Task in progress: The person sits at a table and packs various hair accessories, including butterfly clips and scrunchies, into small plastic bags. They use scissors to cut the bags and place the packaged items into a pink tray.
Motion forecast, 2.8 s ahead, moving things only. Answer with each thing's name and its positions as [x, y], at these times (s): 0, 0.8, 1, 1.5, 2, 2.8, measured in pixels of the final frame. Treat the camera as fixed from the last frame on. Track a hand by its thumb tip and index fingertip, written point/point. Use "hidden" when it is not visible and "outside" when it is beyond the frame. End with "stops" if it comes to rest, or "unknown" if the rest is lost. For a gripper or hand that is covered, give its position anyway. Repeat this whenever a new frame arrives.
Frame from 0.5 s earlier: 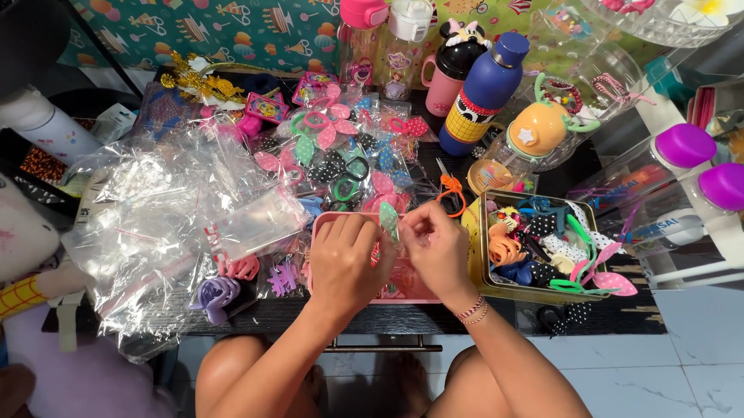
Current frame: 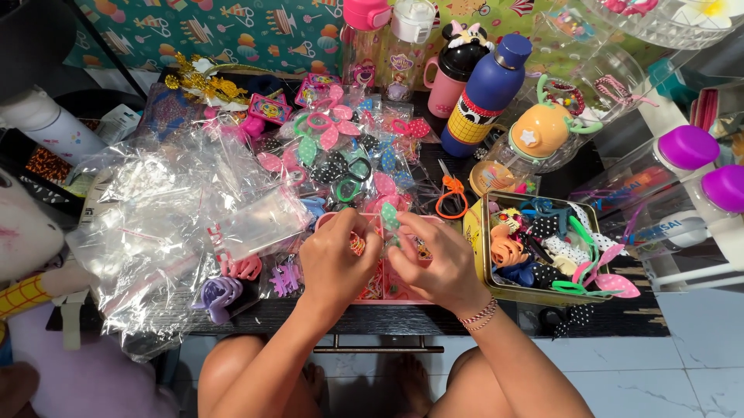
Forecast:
left hand: [367, 232]/[363, 239] [389, 239]/[380, 250] [410, 249]/[398, 235] [376, 220]/[374, 208] [372, 216]/[388, 214] [400, 283]/[404, 208]
right hand: [402, 236]/[385, 248] [405, 234]/[393, 246] [413, 236]/[389, 242] [409, 233]/[396, 231] [404, 246]/[384, 243] [405, 257]/[381, 241]

